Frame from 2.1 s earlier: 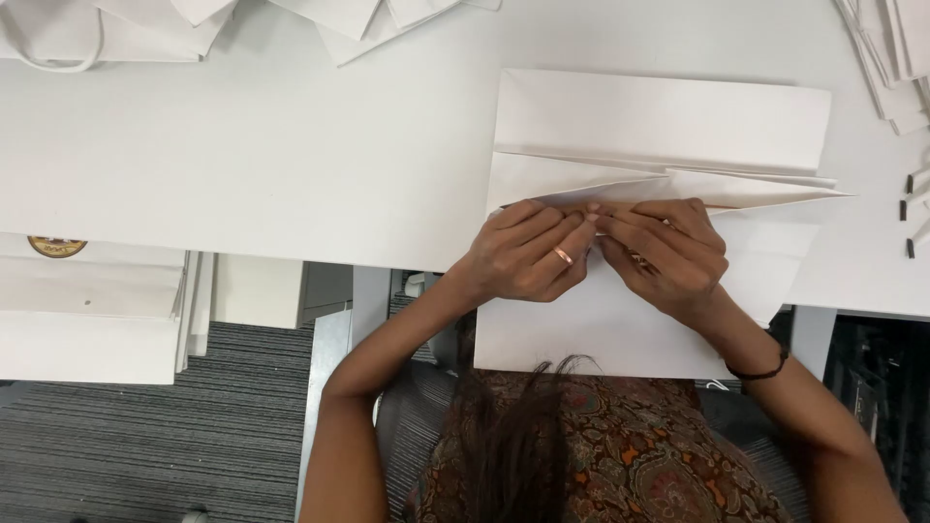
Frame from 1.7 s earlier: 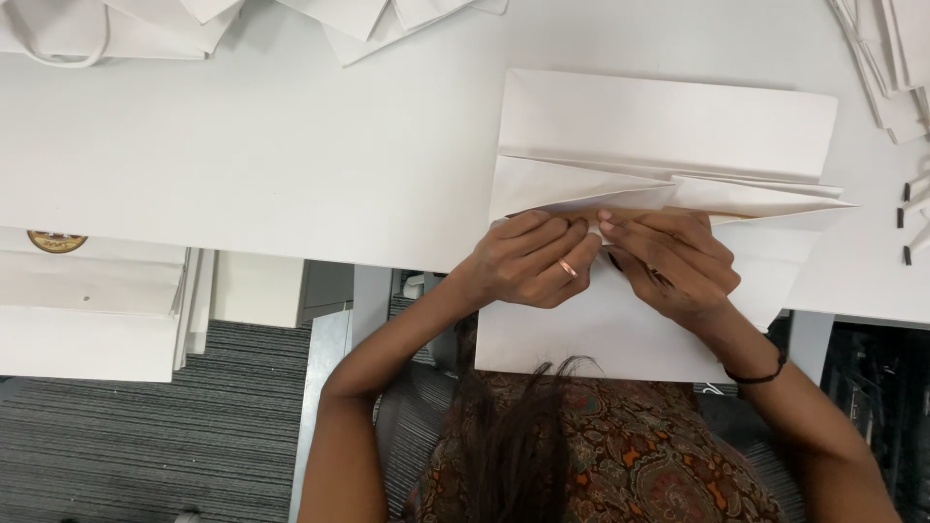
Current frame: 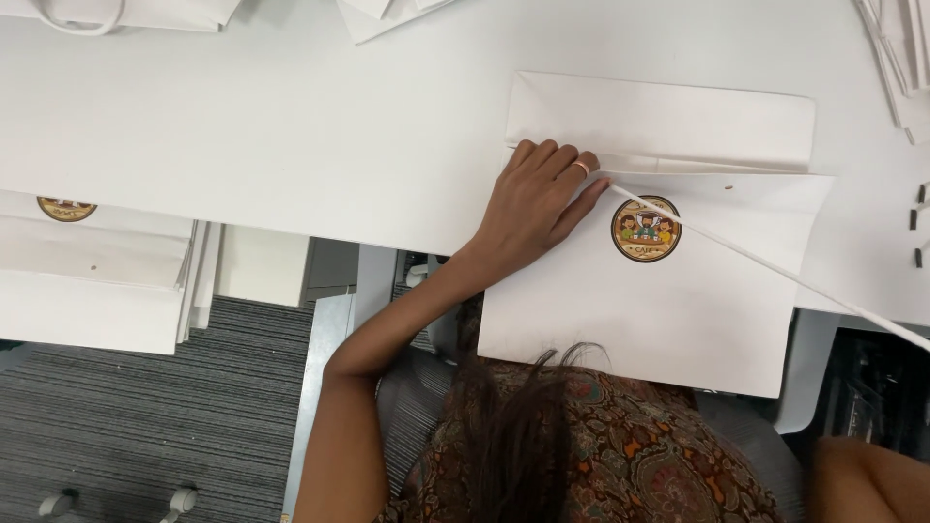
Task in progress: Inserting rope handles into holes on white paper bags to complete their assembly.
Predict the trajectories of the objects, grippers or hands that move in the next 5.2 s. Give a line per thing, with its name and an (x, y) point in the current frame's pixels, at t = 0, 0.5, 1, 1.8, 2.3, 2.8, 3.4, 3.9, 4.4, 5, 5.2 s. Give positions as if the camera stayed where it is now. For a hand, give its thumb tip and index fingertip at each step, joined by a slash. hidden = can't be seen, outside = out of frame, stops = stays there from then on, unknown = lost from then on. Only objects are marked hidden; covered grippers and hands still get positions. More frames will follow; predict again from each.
white rope handle with black tips: hidden hidden (734, 268) (705, 243) (703, 263) (692, 255) (685, 266) (686, 276) (680, 279) (672, 273) (672, 273)
left hand: (602, 184)/(587, 172) (602, 182)/(581, 174) (599, 187)/(582, 168) (598, 186)/(579, 180) (594, 187)/(577, 175) (592, 184)/(575, 176) (600, 196)/(583, 189) (593, 219)/(590, 214) (591, 219)/(582, 213) (593, 214)/(580, 205) (590, 206)/(574, 201)

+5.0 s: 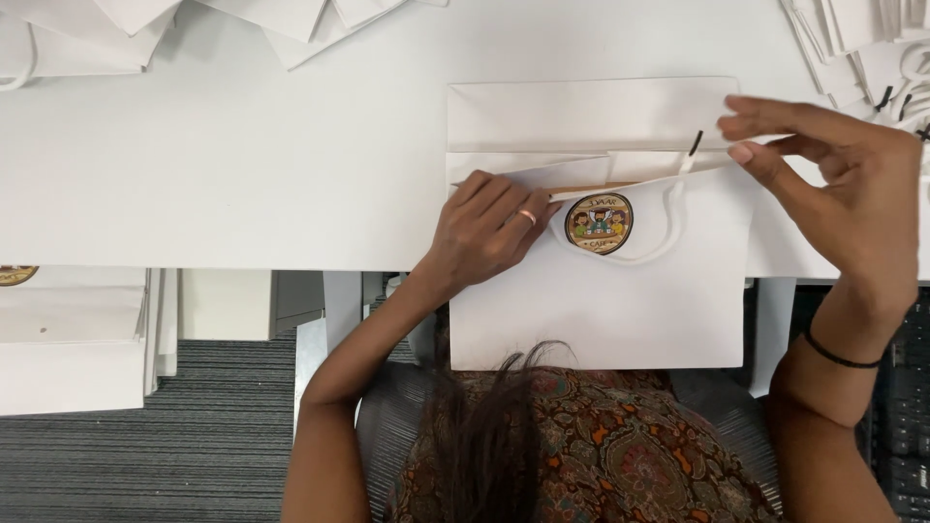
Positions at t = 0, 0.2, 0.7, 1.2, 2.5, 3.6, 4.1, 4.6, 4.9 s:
white rope handle with black tips: hidden hidden hidden (905, 98) (906, 110) (561, 180) (600, 173) (746, 156) (742, 158)
left hand: (554, 207)/(539, 199) (550, 199)/(532, 195) (546, 187)/(543, 154) (546, 195)/(538, 164) (565, 246)/(540, 248) (573, 269)/(524, 270) stops
right hand: (739, 139)/(741, 116) (712, 181)/(724, 180) (721, 224)/(713, 215) (893, 121)/(899, 114) (866, 108)/(862, 99) (580, 162)/(550, 160) (571, 202)/(550, 178) (558, 186)/(566, 168) (559, 180)/(576, 168)

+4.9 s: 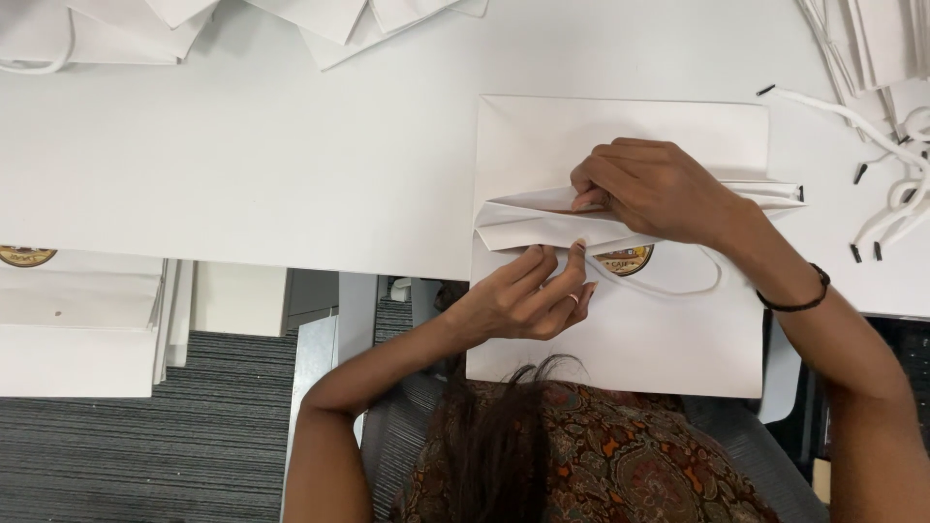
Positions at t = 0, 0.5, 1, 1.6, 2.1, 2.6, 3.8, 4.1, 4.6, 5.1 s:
white paper bag with round logo: (619, 247) (621, 248) (617, 250) (617, 249) (599, 247) stops
white rope handle with black tips: (756, 189) (595, 183) (588, 189) (622, 146) (786, 129) (759, 137) (665, 166) (648, 179) (642, 184) (642, 164)
left hand: (588, 286)/(537, 283) (585, 285)/(535, 288) (581, 282)/(538, 279) (581, 278)/(546, 270) (572, 255)/(551, 256) (560, 244)/(573, 203) (589, 278)/(588, 256) (587, 278)/(610, 243) (585, 280)/(630, 243) (589, 281)/(631, 248)
right hand: (575, 200)/(592, 189) (611, 180)/(586, 184) (622, 209)/(569, 174) (644, 131)/(638, 124) outside outside (774, 111)/(774, 113) (732, 157)/(725, 153) (750, 168)/(741, 164) (692, 193)/(689, 169)

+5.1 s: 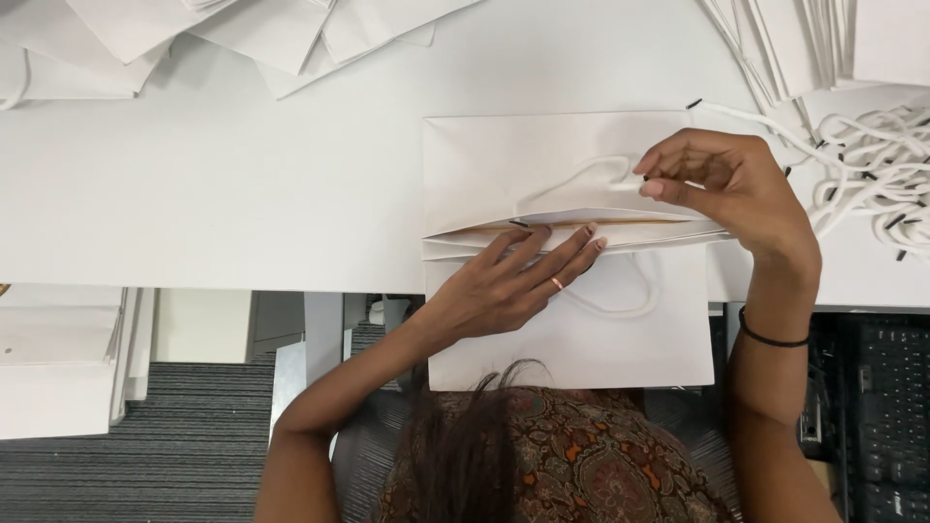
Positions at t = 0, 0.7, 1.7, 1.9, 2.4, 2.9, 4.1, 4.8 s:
white rope handle with black tips: (596, 163) (587, 163) (582, 165) (574, 168) (586, 185) (573, 219) hidden hidden
left hand: (556, 279)/(593, 244) (555, 277)/(592, 242) (557, 273)/(590, 233) (557, 271)/(591, 233) (558, 273)/(593, 239) (487, 223)/(495, 197) outside (461, 168)/(481, 152)
right hand: (648, 188)/(643, 166) (648, 204)/(643, 197) (648, 198)/(639, 189) (645, 184)/(634, 171) (668, 180)/(675, 172) (763, 311)/(796, 219) unknown

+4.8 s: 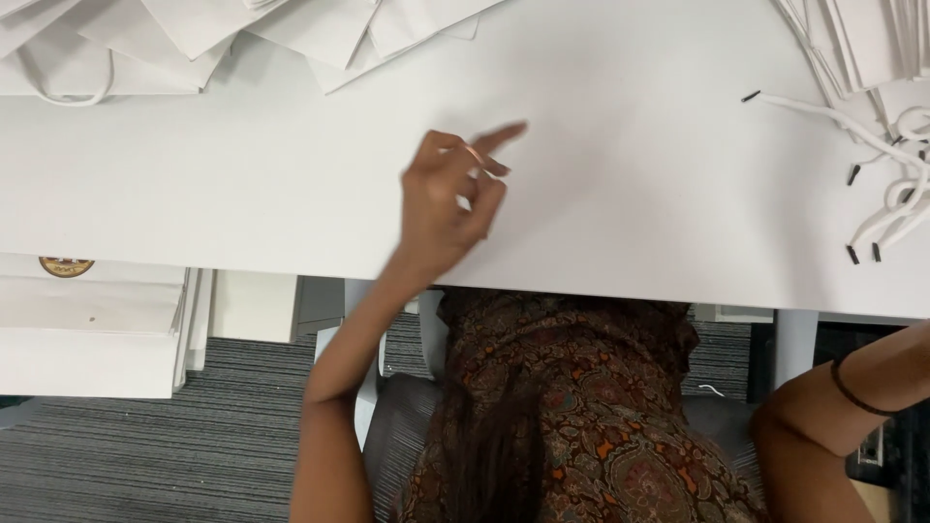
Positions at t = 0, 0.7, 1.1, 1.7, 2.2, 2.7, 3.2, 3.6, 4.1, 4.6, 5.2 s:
white paper bag with round logo: hidden hidden hidden hidden (749, 117) (589, 185) (595, 197) (626, 226) (639, 230) stops
white rope handle with black tips: (869, 139) (869, 139) (869, 139) (869, 139) (869, 139) (869, 139) (808, 142) (720, 186) (649, 243) (674, 231) (646, 280)
left hand: (492, 165)/(512, 150) (542, 219)/(556, 234) (568, 265)/(573, 260) (565, 259)/(574, 251) (534, 203)/(521, 138) (430, 172)/(439, 156) (542, 219)/(524, 170) (580, 260)/(572, 195) (583, 262)/(572, 218) (566, 233)/(577, 230) (568, 250)/(589, 234)

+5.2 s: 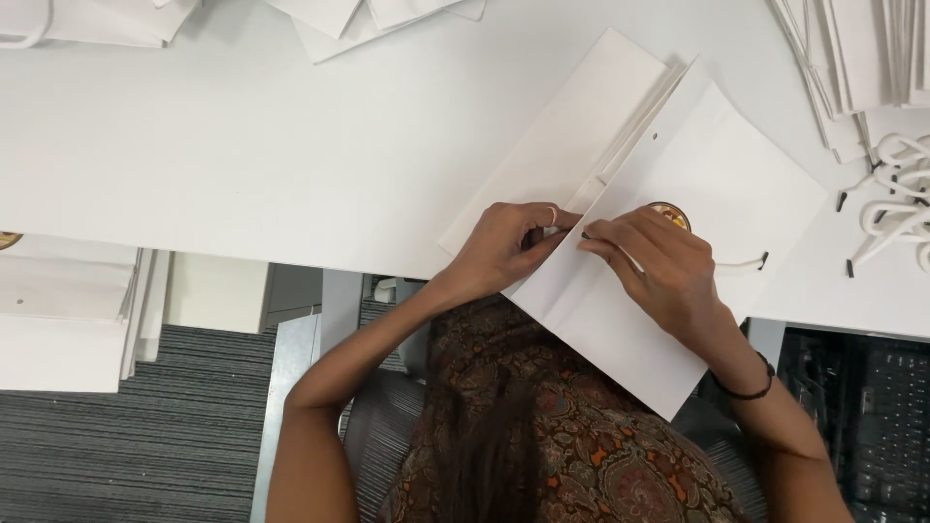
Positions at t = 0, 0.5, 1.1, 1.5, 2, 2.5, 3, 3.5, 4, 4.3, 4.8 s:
white paper bag with round logo: (639, 221) (642, 220) (637, 221) (584, 202) (587, 240) (589, 239) (589, 235) (591, 239) (593, 239) (594, 243) (606, 242)
white rope handle with black tips: (668, 264) (653, 281) (655, 298) (623, 241) (614, 284) (594, 298) (601, 312) (601, 309) (611, 297) (593, 322) (575, 320)
left hand: (563, 237)/(585, 221) (570, 229)/(585, 222) (562, 216)/(567, 221) (520, 184)/(554, 151) (512, 201)/(557, 164) (528, 202)/(560, 171) (554, 247)/(572, 221) (559, 244)/(570, 216) (531, 211)/(559, 173) (528, 209)/(553, 176) (537, 217)/(561, 193)
right hand: (584, 246)/(593, 232) (618, 222)/(631, 194) (758, 281)/(757, 271) (749, 221)/(750, 202) (685, 193)/(688, 176) (676, 211)/(676, 199) (684, 220)/(684, 196) (687, 217)/(691, 199) (685, 228)/(694, 227) (650, 275)/(668, 280) (564, 332)/(569, 326)

